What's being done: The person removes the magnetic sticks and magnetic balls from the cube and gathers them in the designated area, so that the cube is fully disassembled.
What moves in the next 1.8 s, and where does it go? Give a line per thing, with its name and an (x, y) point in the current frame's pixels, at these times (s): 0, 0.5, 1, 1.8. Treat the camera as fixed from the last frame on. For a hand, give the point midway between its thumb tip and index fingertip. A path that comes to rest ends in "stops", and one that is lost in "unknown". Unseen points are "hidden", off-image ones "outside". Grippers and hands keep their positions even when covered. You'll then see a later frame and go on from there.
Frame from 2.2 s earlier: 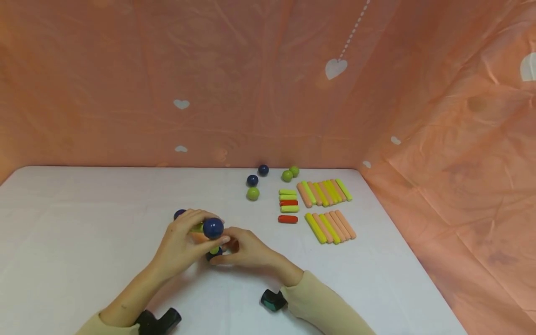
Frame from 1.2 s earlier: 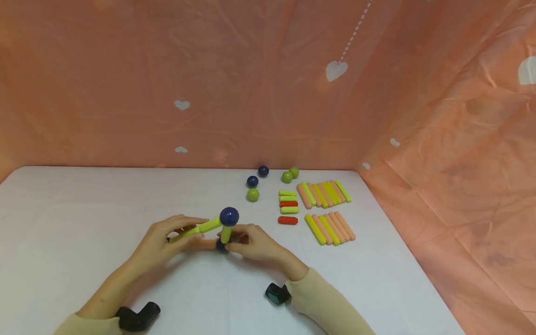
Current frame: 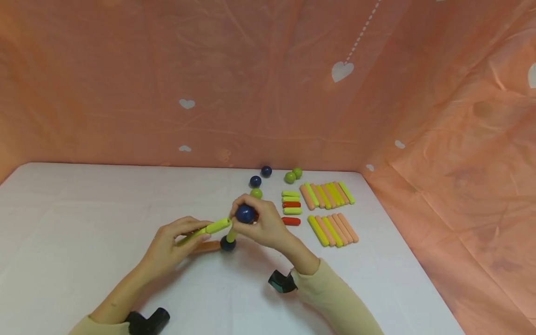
dark blue magnetic ball: (245, 214) (261, 202) (264, 194) (257, 195)
dark blue magnetic ball: (227, 244) (222, 261) stops
long lime-green magnetic stick: (232, 234) (219, 291) stops
long peach magnetic stick: (205, 247) (203, 253) (197, 261) (196, 259)
right hand: (229, 219) (242, 198) (255, 193) (253, 194)

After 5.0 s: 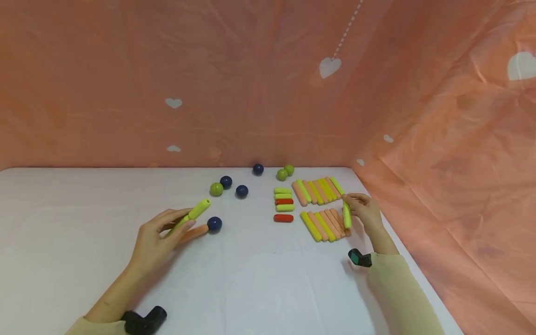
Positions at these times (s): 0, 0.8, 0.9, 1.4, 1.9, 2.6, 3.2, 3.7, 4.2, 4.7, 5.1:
dark blue magnetic ball: hidden hidden hidden hidden hidden (154, 249) (158, 243) (173, 239) stops
short lime-green magnetic stick: (199, 209) (201, 210) (201, 210) (203, 214) (204, 214) (203, 213) (209, 217) (225, 216) (269, 218) (284, 226) (285, 225)
long lime-green magnetic stick: (179, 224) (180, 225) (181, 226) (181, 229) (180, 230) (177, 233) (181, 232) (196, 230) stops
long peach magnetic stick: (193, 234) (192, 234) (193, 234) (192, 235) (192, 235) (188, 237) (191, 235) (204, 234) stops
left hand: (190, 216) (192, 218) (192, 218) (193, 221) (193, 220) (169, 237) (169, 240) (183, 238) stops
right hand: (341, 196) (324, 193) (309, 191) (243, 199) (211, 210) (208, 211) (209, 217) (224, 217) (267, 219) (283, 227) (256, 220)

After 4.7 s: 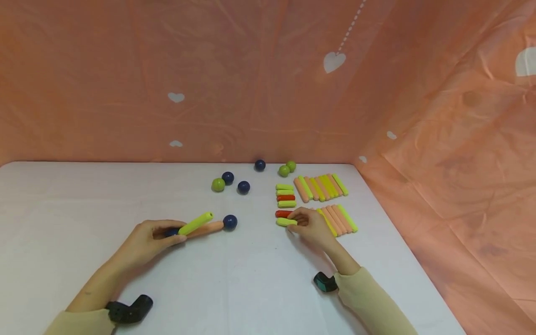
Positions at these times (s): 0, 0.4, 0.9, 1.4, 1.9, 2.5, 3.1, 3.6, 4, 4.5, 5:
long lime-green magnetic stick: (196, 223) (196, 223) (196, 223) (200, 223) (238, 209) (294, 200) (326, 197) (356, 202) (353, 210) (347, 209) (352, 216)
right hand: (285, 223) (258, 216) (211, 215) (210, 216) (249, 209) (303, 202) (333, 199) (364, 206) (359, 214) (344, 204) (275, 204)

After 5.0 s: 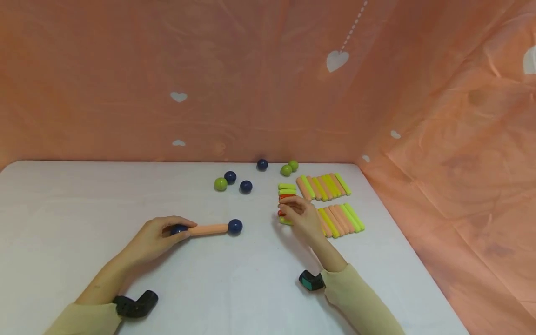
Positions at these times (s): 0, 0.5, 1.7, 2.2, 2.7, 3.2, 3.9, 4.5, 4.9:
dark blue magnetic ball: (235, 226) (235, 229) (237, 227) (254, 191) (261, 167) (258, 176) stops
right hand: (278, 204) (230, 226) (223, 230) (246, 190) (253, 165) (250, 175) (255, 173) (250, 190) (227, 220)

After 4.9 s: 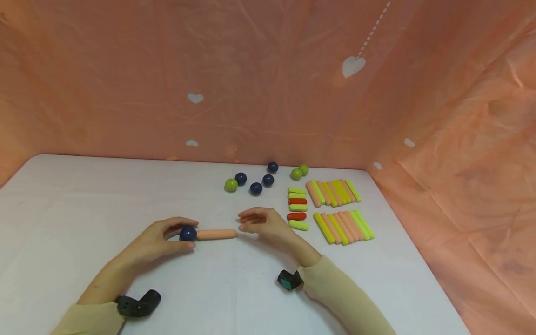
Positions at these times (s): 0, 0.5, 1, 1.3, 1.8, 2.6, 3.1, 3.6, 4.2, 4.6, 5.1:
dark blue magnetic ball: (188, 234) (188, 234) (191, 232) (192, 230) (190, 231) (189, 233) (189, 233) (189, 233) (202, 225) (223, 221) (231, 226)
long peach magnetic stick: (217, 234) (217, 234) (216, 237) (217, 237) (256, 231) (334, 209) (363, 209) (372, 214) (371, 222) stops
left hand: (194, 234) (192, 234) (195, 232) (195, 232) (194, 232) (193, 233) (192, 233) (192, 234) (204, 225) (224, 222) (231, 226)
right hand: (236, 222) (218, 235) (213, 239) (212, 240) (250, 231) (328, 207) (356, 204) (368, 214) (362, 202) (327, 204) (295, 211)

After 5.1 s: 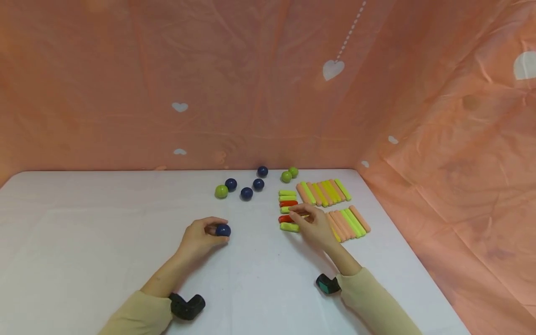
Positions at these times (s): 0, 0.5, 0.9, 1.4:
left hand: (223, 232) (207, 234) (158, 234) (152, 235)
right hand: (286, 213) (246, 222) (222, 235) (222, 234)

